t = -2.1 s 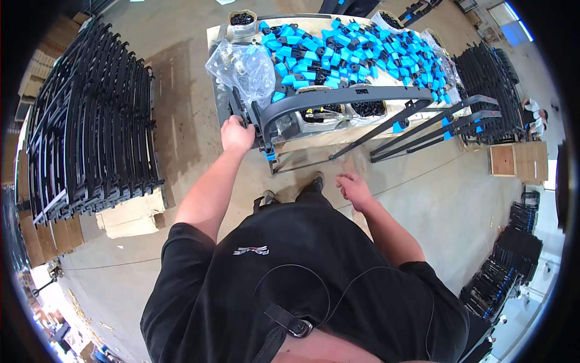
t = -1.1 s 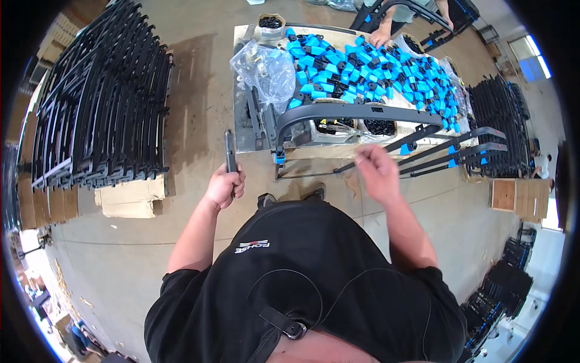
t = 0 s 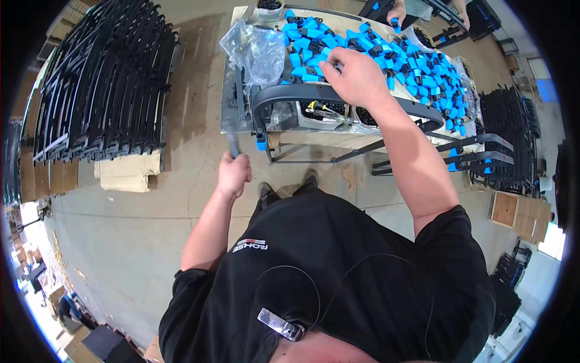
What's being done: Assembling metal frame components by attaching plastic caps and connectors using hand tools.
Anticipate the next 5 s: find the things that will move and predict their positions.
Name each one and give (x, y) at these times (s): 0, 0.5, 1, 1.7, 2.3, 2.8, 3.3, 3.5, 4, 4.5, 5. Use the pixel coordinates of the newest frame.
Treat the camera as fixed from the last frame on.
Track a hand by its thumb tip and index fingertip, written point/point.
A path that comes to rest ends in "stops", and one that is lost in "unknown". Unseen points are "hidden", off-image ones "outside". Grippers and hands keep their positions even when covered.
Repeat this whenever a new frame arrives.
dark flat metal bar: (233, 145) (202, 152) (202, 151) (253, 148) (236, 84) (241, 93) stops
small black nut: hidden hidden hidden hidden hidden hidden hidden (275, 167) (274, 170) (272, 152) (267, 137)
left hand: (244, 158)/(244, 157) (222, 151)/(222, 152) (221, 155)/(222, 155) (260, 160)/(257, 159) (248, 93)/(243, 99) (245, 148)/(243, 151) (263, 172)/(261, 162) (267, 175)/(266, 163) (269, 178)/(270, 170) (263, 162)/(259, 158) (258, 139)/(251, 140)
right hand: (324, 64)/(334, 65) (328, 64)/(339, 65) (331, 62)/(342, 65) (331, 63)/(342, 65) (328, 63)/(341, 67) (336, 59)/(344, 59) (275, 144)/(271, 155) (282, 139)/(269, 150) (281, 150)/(269, 155) (273, 155)/(269, 156) (269, 140)/(268, 136)

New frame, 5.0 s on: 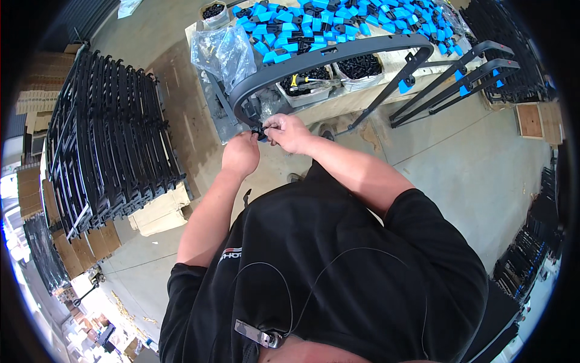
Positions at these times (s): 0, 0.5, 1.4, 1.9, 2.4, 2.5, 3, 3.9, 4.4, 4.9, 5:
right hand: (267, 132)/(265, 128) (273, 122)/(271, 127) (280, 128)/(274, 127) (274, 127)/(271, 129) (267, 130)/(264, 126) (267, 130)/(263, 126) (266, 129)/(262, 125) (261, 118)/(265, 124) (262, 122)/(265, 128) stops

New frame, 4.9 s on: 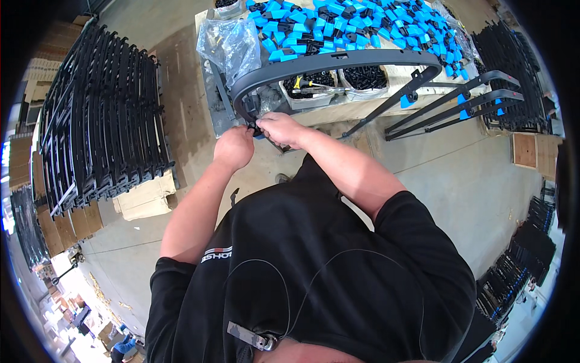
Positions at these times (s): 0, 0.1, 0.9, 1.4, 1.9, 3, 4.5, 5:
yellow and black stubby screwdriver: (297, 83) (297, 83) (297, 83) (297, 83) (297, 83) (229, 140) (239, 132) (232, 134)
silver ratchet wrench: (323, 88) (323, 88) (323, 88) (323, 88) hidden (294, 137) (280, 139) (267, 157)
left hand: (250, 131)/(246, 137) (250, 131)/(246, 136) (250, 131)/(248, 136) (250, 131)/(248, 137) (252, 130)/(250, 135) (228, 141)/(228, 139) (237, 129)/(237, 127) (241, 126)/(238, 130)
right hand: (258, 119)/(260, 132) (259, 121)/(262, 133) (260, 121)/(261, 133) (266, 111)/(271, 117) (324, 93)/(321, 85) (288, 148)/(290, 148) (277, 144)/(282, 134) (261, 148)/(266, 148)

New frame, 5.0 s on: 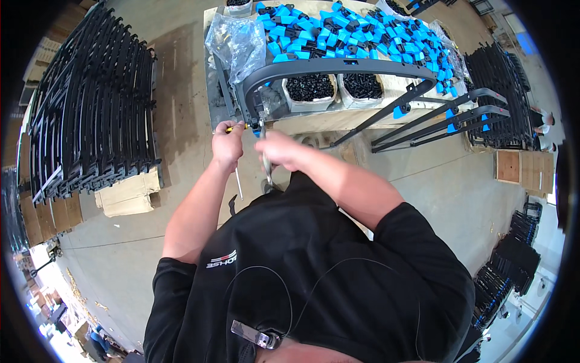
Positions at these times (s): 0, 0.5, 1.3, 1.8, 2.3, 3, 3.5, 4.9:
silver ratchet wrench: (266, 154) (267, 129) (266, 133) (267, 127) (265, 147) (264, 157) (267, 158) (267, 133)

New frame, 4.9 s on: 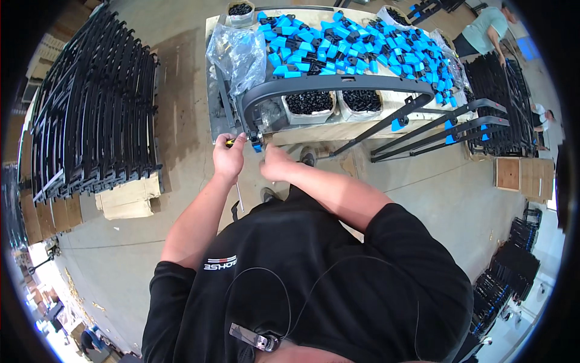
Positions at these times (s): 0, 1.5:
yellow and black stubby screwdriver: (232, 142) (215, 147)
silver ratchet wrench: (266, 145) (343, 167)
left hand: (243, 136)/(237, 139) (230, 149)/(231, 153)
right hand: (264, 164)/(272, 153) (336, 165)/(337, 166)

